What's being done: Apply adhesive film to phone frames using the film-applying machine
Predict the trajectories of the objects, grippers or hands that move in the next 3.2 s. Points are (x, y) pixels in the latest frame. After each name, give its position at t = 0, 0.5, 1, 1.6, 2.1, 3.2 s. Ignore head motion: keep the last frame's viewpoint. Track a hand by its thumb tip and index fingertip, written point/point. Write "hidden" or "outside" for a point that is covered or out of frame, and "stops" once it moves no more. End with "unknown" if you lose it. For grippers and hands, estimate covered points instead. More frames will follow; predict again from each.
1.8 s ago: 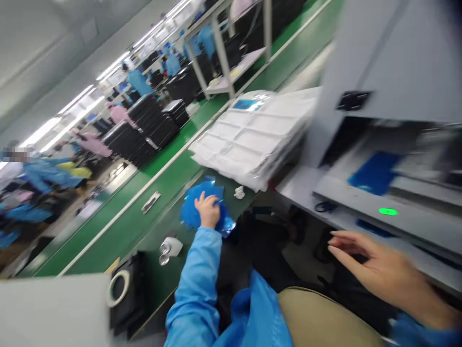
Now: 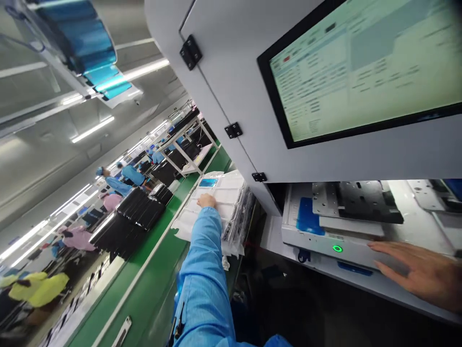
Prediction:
white foam cover sheet: (211, 210) (207, 198) (213, 227) stops
phone frame with blue film: hidden hidden (216, 199) (214, 193) (206, 187) (362, 187)
left hand: (215, 196)/(209, 195) (195, 192)/(194, 194) (207, 210)/(209, 206) (221, 202)/(217, 201) (207, 191)/(209, 186) (370, 204)/(371, 186)

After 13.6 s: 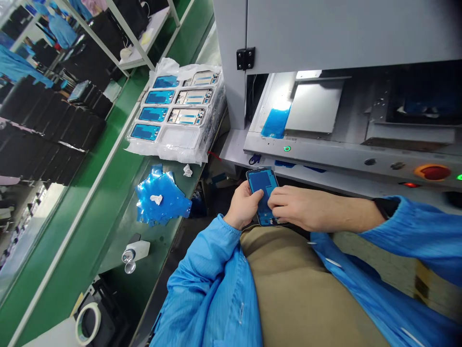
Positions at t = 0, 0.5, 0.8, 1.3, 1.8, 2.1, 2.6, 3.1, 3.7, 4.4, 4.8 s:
black-edged phone frame: (264, 196) (269, 198) (253, 196) (211, 212) (195, 235) (194, 231) (198, 228) (185, 225) (181, 224) (197, 233) (206, 232)
large blue protective film: (264, 194) (265, 185) (272, 158) (225, 148) (170, 209) (171, 208) (171, 208) hidden hidden hidden hidden
crumpled white wipe: (188, 171) (188, 171) (188, 171) (188, 171) (188, 171) (188, 171) (188, 171) (188, 171) (193, 180) (185, 197) (190, 205)
small blue film liner: hidden hidden (249, 189) (204, 207) (187, 230) (187, 226) (192, 222) (179, 221) (176, 218) (193, 225) (202, 226)
left hand: (269, 191)/(263, 185) (270, 198)/(269, 182) (256, 200)/(254, 190) (210, 214)/(207, 202) (191, 241)/(192, 224) (191, 238)/(192, 223) (195, 233)/(197, 218) (185, 228)/(184, 219) (180, 224)/(180, 214) (192, 237)/(199, 221) (202, 236)/(208, 224)
right hand: (279, 215)/(285, 223) (267, 180)/(269, 183) (288, 148)/(292, 152) (233, 155)/(245, 145) (182, 197)/(179, 201) (185, 200)/(179, 201) (192, 203)/(193, 202) (199, 194)/(198, 194) (192, 181)/(195, 182) (191, 197)/(196, 195) (192, 211)/(206, 207)

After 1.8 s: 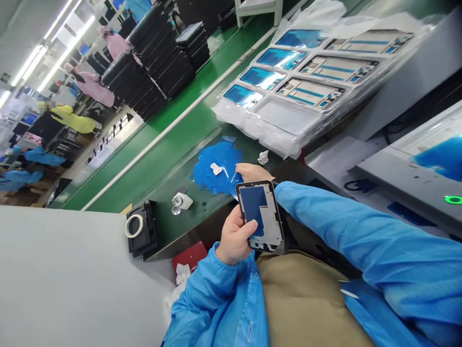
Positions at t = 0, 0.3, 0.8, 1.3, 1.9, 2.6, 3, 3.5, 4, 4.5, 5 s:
black-edged phone frame: (260, 215) (263, 212) (268, 212) (242, 200) (235, 196) (267, 216) (273, 220) (273, 223) (278, 220) (286, 225) (294, 228)
crumpled white wipe: (263, 157) (263, 157) (263, 157) (263, 157) (267, 161) (293, 175) (293, 186) (300, 196) (342, 192) (342, 195) (336, 199)
small blue film liner: (253, 206) (256, 203) (263, 202) (237, 192) (233, 188) (265, 206) (271, 212) (272, 214) (275, 210) (281, 213) (292, 217)
left hand: (259, 219)/(256, 203) (262, 217)/(259, 202) (267, 215)/(267, 201) (242, 203)/(240, 194) (237, 196)/(237, 187) (264, 217)/(270, 205) (270, 222)/(275, 213) (271, 224)/(273, 219) (278, 220)/(279, 211) (285, 226)/(286, 214) (296, 230)/(299, 214)
right hand: (241, 172)/(235, 175) (243, 177)/(235, 175) (257, 184)/(256, 183) (265, 178)/(262, 178) (264, 162)/(265, 165) (294, 177)/(292, 179) (282, 193)/(293, 197) (294, 199)/(303, 205) (335, 194)/(337, 200) (336, 197)/(338, 199) (328, 201)/(336, 206)

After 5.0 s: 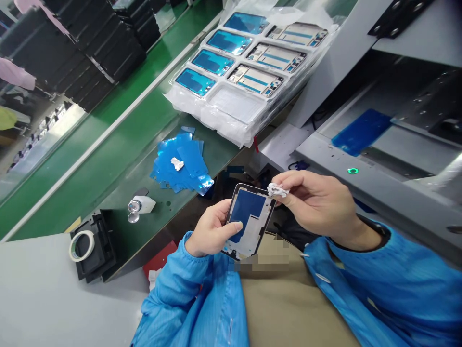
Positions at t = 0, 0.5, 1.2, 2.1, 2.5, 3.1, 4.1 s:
black-edged phone frame: (248, 223) (251, 223) (258, 230) (265, 228) (225, 197) (222, 195) (209, 215)
crumpled white wipe: (277, 191) (292, 181) (282, 186) (295, 181) (241, 179) (240, 179) (199, 163)
small blue film liner: (245, 211) (249, 212) (256, 219) (261, 217) (216, 188) (213, 189) (203, 212)
left hand: (249, 225)/(252, 207) (250, 228)/(254, 208) (259, 238)/(263, 214) (261, 231)/(261, 211) (225, 197)/(221, 183) (222, 197)/(217, 181) (210, 219)/(206, 205)
right hand: (272, 192)/(279, 196) (289, 184)/(292, 185) (276, 190)/(284, 193) (289, 180)/(295, 177) (236, 181)/(245, 177) (237, 180)/(245, 178) (210, 154)/(210, 153)

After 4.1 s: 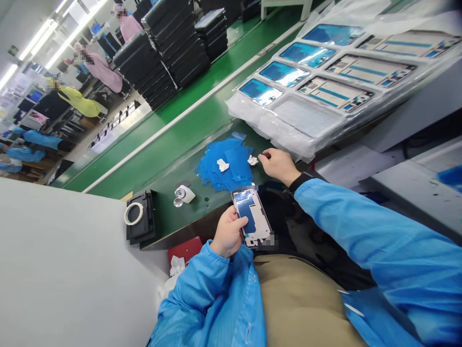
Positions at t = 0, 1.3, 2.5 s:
black-edged phone frame: (252, 216) (265, 214) (245, 212)
small blue film liner: (245, 211) (260, 203) (273, 159)
left hand: (253, 219)/(249, 206) (275, 218)/(267, 211) (245, 215)/(240, 201)
right hand: (259, 158)/(260, 157) (269, 230)/(272, 237) (290, 153)/(287, 157)

